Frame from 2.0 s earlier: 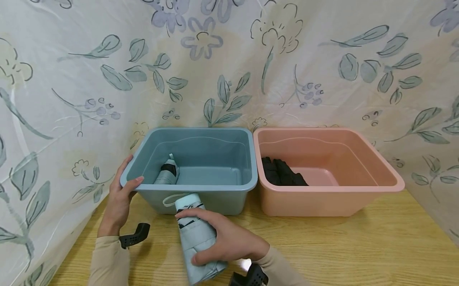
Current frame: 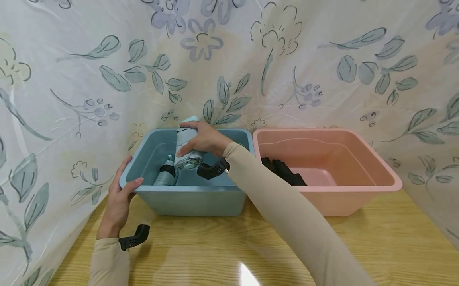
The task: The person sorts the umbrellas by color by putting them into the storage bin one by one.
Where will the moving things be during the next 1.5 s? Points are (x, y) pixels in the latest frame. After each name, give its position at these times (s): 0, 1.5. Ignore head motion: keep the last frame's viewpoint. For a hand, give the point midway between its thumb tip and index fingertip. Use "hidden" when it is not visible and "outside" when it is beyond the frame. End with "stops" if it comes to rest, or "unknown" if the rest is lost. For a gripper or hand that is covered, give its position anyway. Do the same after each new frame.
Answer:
light blue folded umbrella: (187, 145) (177, 177)
right hand: (179, 139) (167, 170)

